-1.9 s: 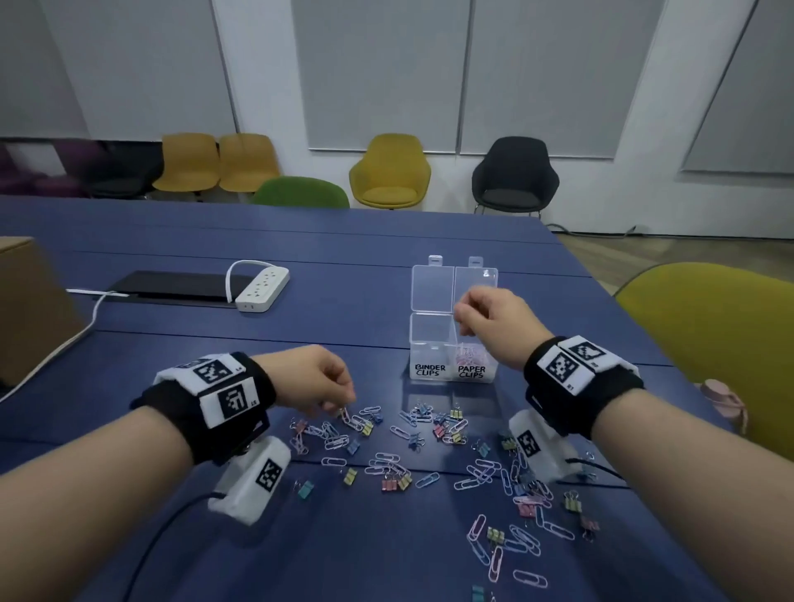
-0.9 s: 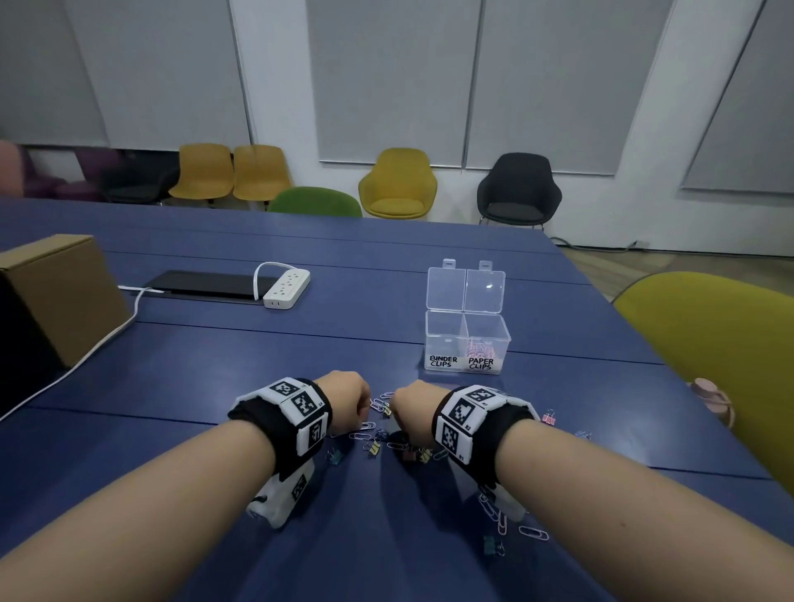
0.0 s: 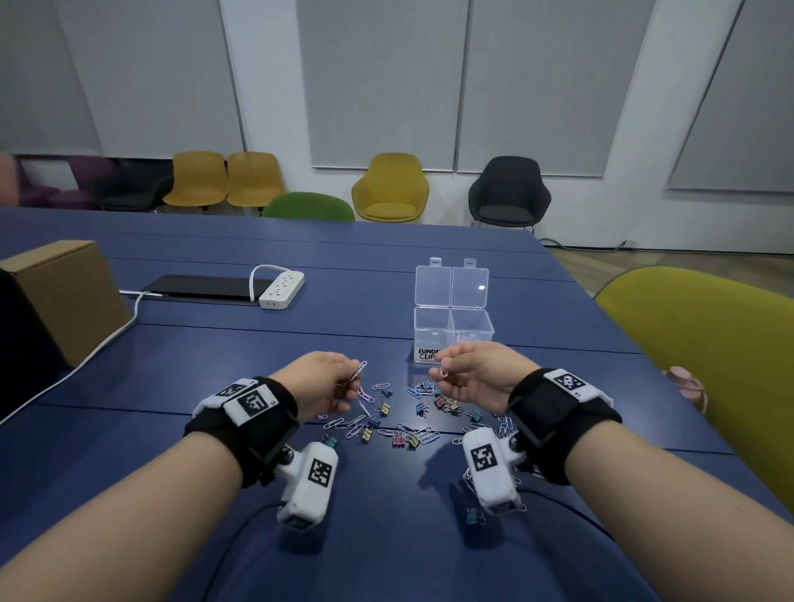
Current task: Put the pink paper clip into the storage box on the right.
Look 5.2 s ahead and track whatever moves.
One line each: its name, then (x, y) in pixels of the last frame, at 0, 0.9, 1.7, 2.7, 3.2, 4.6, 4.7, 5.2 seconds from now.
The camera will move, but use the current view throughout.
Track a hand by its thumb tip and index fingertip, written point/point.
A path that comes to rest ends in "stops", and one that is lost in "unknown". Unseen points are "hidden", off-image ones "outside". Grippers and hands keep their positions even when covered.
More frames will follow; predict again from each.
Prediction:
bunch of pink and blue paper clips: (359, 370) hidden hidden hidden (378, 382) (431, 386) (434, 386) (440, 378)
pink paper clip: (443, 371) hidden hidden hidden (550, 390) hidden hidden (541, 388)
left hand: (359, 364)/(358, 376) (398, 344)/(395, 351) (361, 417)/(342, 410) (359, 418)/(348, 418) (395, 362)/(392, 368) (457, 377)/(451, 377) (443, 369)/(441, 372) (462, 369)/(463, 366)
right hand: (443, 368)/(439, 359) (396, 357)/(408, 360) (425, 423)/(420, 429) (478, 400)/(485, 392) (532, 363)/(542, 371) (522, 416)/(530, 413) (526, 413)/(536, 402) (522, 378)/(532, 379)

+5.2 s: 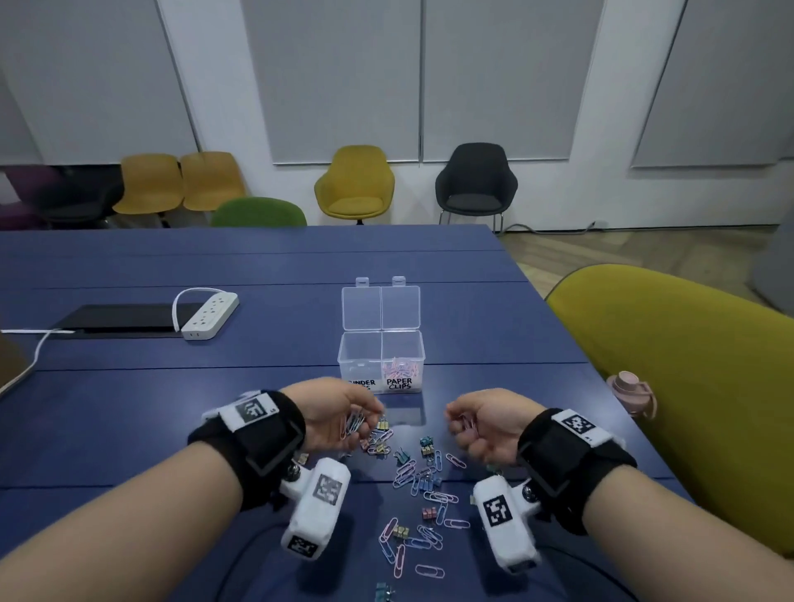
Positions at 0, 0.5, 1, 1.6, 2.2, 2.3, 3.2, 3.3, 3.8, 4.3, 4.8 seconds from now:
left hand: (381, 411)/(378, 410) (383, 287)/(407, 308) (353, 300)/(368, 316) (382, 443)/(386, 441) (358, 424)/(382, 402) (359, 425)/(377, 408) (376, 431)/(377, 415) (376, 433)/(374, 414) (379, 440)/(371, 433) (362, 405)/(374, 402) (381, 440)/(385, 435)
right hand: (449, 413)/(457, 417) (414, 267)/(425, 292) (397, 296)/(396, 322) (493, 421)/(493, 424) (458, 452)/(464, 444) (459, 451)/(462, 438) (445, 471)/(452, 447) (447, 468)/(454, 447) (452, 451)/(459, 450) (454, 475)/(464, 464) (458, 459)/(470, 459)

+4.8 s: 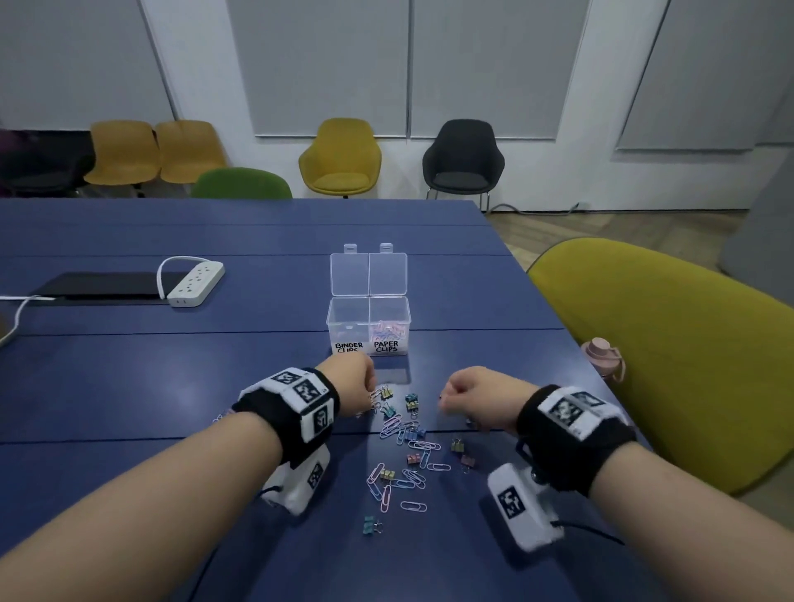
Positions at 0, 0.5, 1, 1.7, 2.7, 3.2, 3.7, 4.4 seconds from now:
bunch of pink paper clips: hidden hidden hidden (332, 409) (354, 444) (365, 462) (351, 450) (330, 433)
bunch of pink and blue paper clips: hidden hidden hidden (447, 389) hidden hidden hidden (437, 415)
left hand: (368, 397)/(372, 392) (373, 400)/(377, 392) (374, 401)/(354, 407) (348, 385)/(353, 385) (377, 492)/(389, 448) (375, 487)/(373, 484) (371, 476)/(364, 479) (354, 414)/(356, 412)
right hand: (441, 411)/(451, 410) (430, 448)/(425, 447) (429, 451)/(441, 446) (447, 397)/(456, 390) (416, 474)/(419, 469) (420, 479)/(427, 473) (426, 475)/(428, 473) (434, 435)/(442, 424)

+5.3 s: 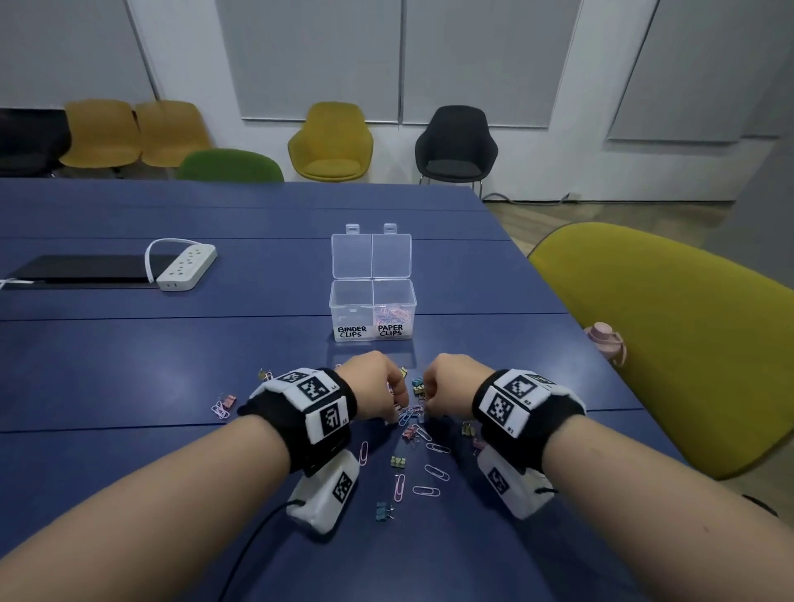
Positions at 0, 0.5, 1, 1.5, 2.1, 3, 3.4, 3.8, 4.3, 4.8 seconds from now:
left hand: (398, 415)/(406, 405) (391, 418)/(394, 405) (386, 420)/(390, 407) (384, 424)/(373, 420) (373, 372)/(374, 370) (379, 440)/(362, 433) (381, 442)/(372, 435) (401, 431)/(407, 415) (401, 427)/(409, 415) (385, 415)/(376, 421)
right hand: (428, 405)/(436, 405) (430, 410)/(414, 406) (426, 416)/(419, 401) (436, 407)/(430, 404) (469, 381)/(472, 385) (456, 423)/(422, 426) (451, 445)/(434, 447) (443, 437)/(440, 431) (445, 449)/(462, 448) (440, 417)/(451, 438)

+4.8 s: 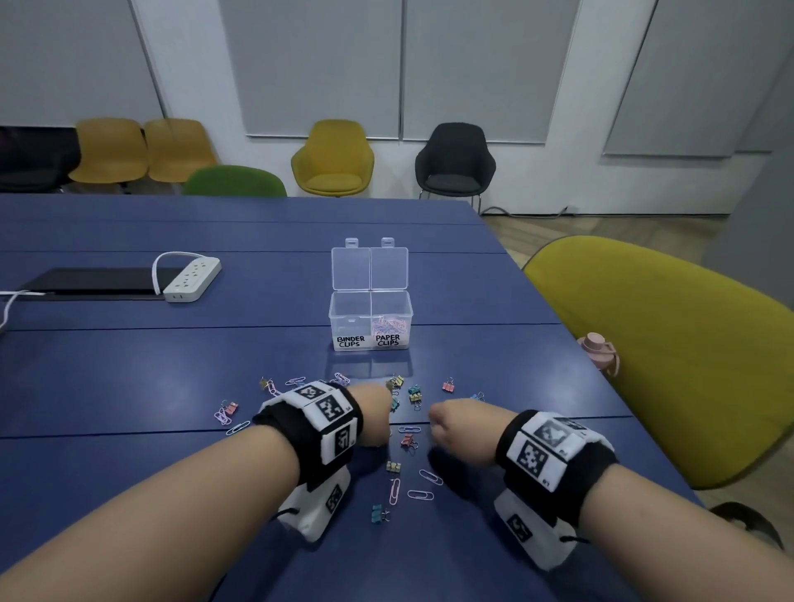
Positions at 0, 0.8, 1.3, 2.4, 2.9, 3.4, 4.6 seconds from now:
left hand: (382, 422)/(373, 427) (383, 265)/(392, 269) (318, 265)/(331, 277) (299, 381)/(297, 376) (278, 335)/(277, 335) (262, 380)/(268, 377) (274, 416)/(273, 398)
right hand: (435, 424)/(445, 443) (436, 297)/(423, 300) (391, 269)/(387, 286) (345, 392)/(354, 389) (352, 354)/(353, 346) (332, 380)/(319, 382) (316, 418)/(321, 414)

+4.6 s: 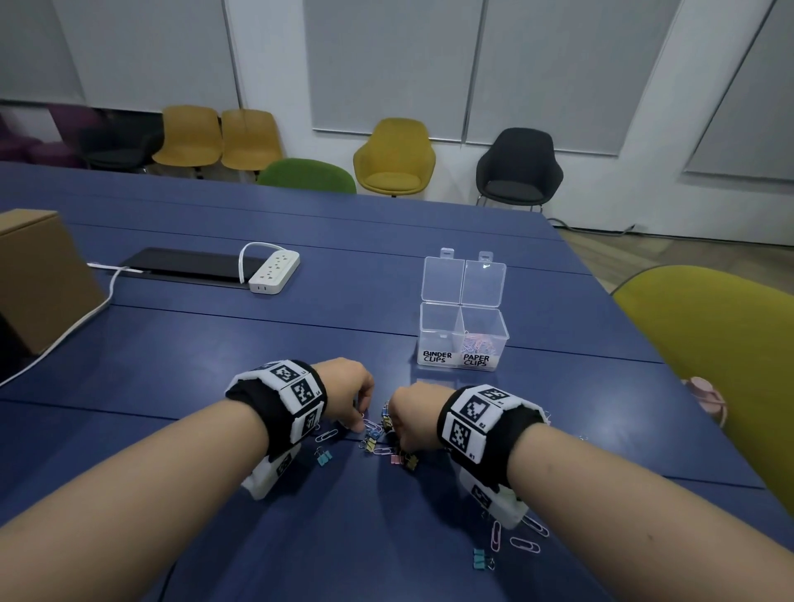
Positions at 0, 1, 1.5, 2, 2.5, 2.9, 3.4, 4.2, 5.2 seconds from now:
bunch of pink paper clips: hidden hidden (285, 381) hidden hidden hidden (307, 387) hidden hidden
left hand: (362, 427)/(361, 408) (329, 352)/(320, 363) (288, 383)/(293, 375) (320, 429)/(297, 420) (327, 436)/(317, 422) (315, 426)/(307, 425) (313, 383)/(304, 386) (384, 449)/(388, 440) (403, 406)/(398, 418)
right hand: (405, 436)/(409, 432) (431, 394)/(425, 389) (373, 421)/(344, 416) (398, 392)/(367, 413) (391, 424)/(371, 418) (395, 431)/(396, 425) (443, 367)/(449, 366) (496, 432)/(471, 418) (536, 456)/(517, 464)

